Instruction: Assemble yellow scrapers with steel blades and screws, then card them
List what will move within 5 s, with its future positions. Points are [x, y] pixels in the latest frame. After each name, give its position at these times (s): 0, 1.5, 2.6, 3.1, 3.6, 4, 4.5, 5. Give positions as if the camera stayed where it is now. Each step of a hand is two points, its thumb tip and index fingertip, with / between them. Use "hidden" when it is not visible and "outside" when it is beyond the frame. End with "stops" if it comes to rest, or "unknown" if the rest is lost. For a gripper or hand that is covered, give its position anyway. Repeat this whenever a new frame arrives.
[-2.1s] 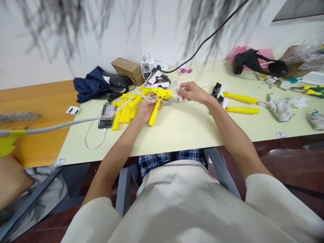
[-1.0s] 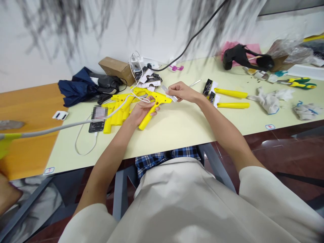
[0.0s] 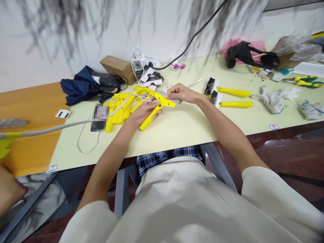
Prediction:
steel blade: [168, 97] [167, 99] [160, 90] [162, 92] [162, 90] [160, 92] [161, 92] hidden
yellow blade clamp strip: hidden hidden hidden hidden hidden [155, 84] [151, 85] [157, 92]
left hand: [160, 103]/[160, 99] [162, 105]/[161, 101] [158, 97]/[154, 97] [160, 99]/[156, 97] [159, 96]/[154, 97] [156, 94]/[155, 98] [155, 94]/[156, 99] [157, 96]/[155, 98]
right hand: [165, 99]/[175, 100] [161, 101]/[175, 101] [161, 92]/[169, 95] [164, 97]/[174, 97] [162, 96]/[172, 92] [160, 77]/[159, 78] [151, 79]/[158, 84] [157, 89]/[155, 93]

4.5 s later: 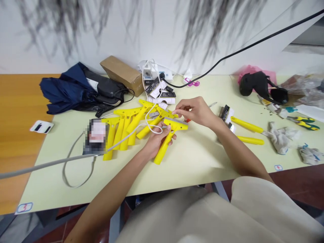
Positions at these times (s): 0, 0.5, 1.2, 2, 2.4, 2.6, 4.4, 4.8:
yellow scraper handle: [166, 142] [167, 140] [167, 147] [167, 147] stops
steel blade: [177, 122] hidden hidden hidden hidden hidden [185, 130] [185, 131]
yellow blade clamp strip: [168, 113] [173, 121] [172, 124] [173, 124] [174, 127] [174, 127] [181, 131] [182, 131]
red-handled screwdriver: [190, 119] [190, 119] [190, 119] [190, 119] [190, 119] [190, 119] [225, 106] [216, 115]
left hand: [172, 126]/[169, 126] [174, 130]/[168, 126] [177, 133]/[167, 128] [177, 133]/[170, 129] [177, 132]/[171, 129] [178, 133]/[172, 130] [181, 136]/[175, 133] [180, 136]/[174, 133]
right hand: [172, 113]/[177, 114] [175, 122]/[172, 124] [172, 129]/[173, 125] [175, 127]/[176, 125] [176, 128]/[175, 126] [175, 127]/[175, 127] [244, 119]/[225, 66] [233, 123]/[217, 89]

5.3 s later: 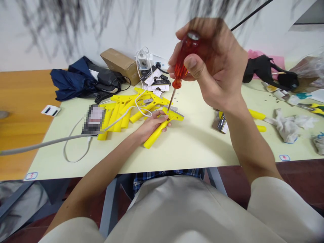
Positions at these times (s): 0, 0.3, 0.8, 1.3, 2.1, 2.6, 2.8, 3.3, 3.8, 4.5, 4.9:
red-handled screwdriver: [181, 69] [181, 69] [182, 69] [182, 70] [180, 76] [176, 77] [173, 78] [177, 79] [177, 77] [179, 79] [177, 81]
right hand: [194, 53]/[181, 41] [194, 53]/[180, 40] [201, 59]/[186, 37] [197, 58]/[186, 33] [183, 69]/[187, 56] [169, 79]/[160, 41] [168, 96]/[161, 46] [175, 96]/[163, 46] [173, 89]/[164, 37] [170, 94]/[165, 52] [170, 95]/[163, 53]

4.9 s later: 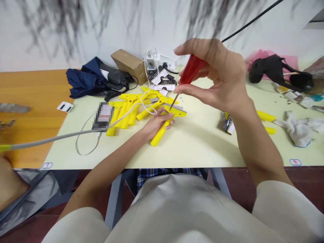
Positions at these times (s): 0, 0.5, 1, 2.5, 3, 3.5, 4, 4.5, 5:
right hand: [178, 93]/[174, 53] [178, 91]/[174, 50] [178, 95]/[170, 51] [178, 94]/[172, 61] [180, 90]/[174, 50] [177, 92]/[173, 64] [177, 96]/[174, 65] [176, 96]/[176, 69] [169, 80]/[172, 56]

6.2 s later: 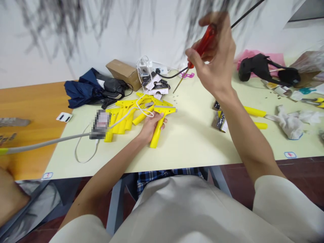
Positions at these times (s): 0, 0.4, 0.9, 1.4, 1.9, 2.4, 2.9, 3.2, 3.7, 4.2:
red-handled screwdriver: [195, 58] [191, 68] [190, 66] [195, 58] [184, 69] [187, 66] [185, 67] [186, 67] [182, 71] hidden
right hand: [187, 51]/[196, 26] [183, 64]/[187, 48] [183, 63]/[189, 47] [184, 56]/[198, 21] [172, 68]/[181, 45] [178, 65]/[185, 41] [176, 67]/[181, 41] [177, 68]/[181, 40] [171, 73]/[176, 44] unknown

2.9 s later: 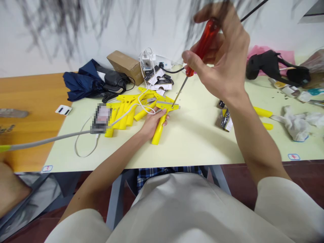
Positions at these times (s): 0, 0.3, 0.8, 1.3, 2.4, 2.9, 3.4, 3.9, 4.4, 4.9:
red-handled screwdriver: [195, 60] [196, 59] [192, 64] hidden [182, 73] [183, 76] [185, 75] [186, 74] [186, 74] [188, 76]
right hand: [185, 60]/[194, 29] [185, 60]/[194, 27] [179, 65]/[188, 32] unknown

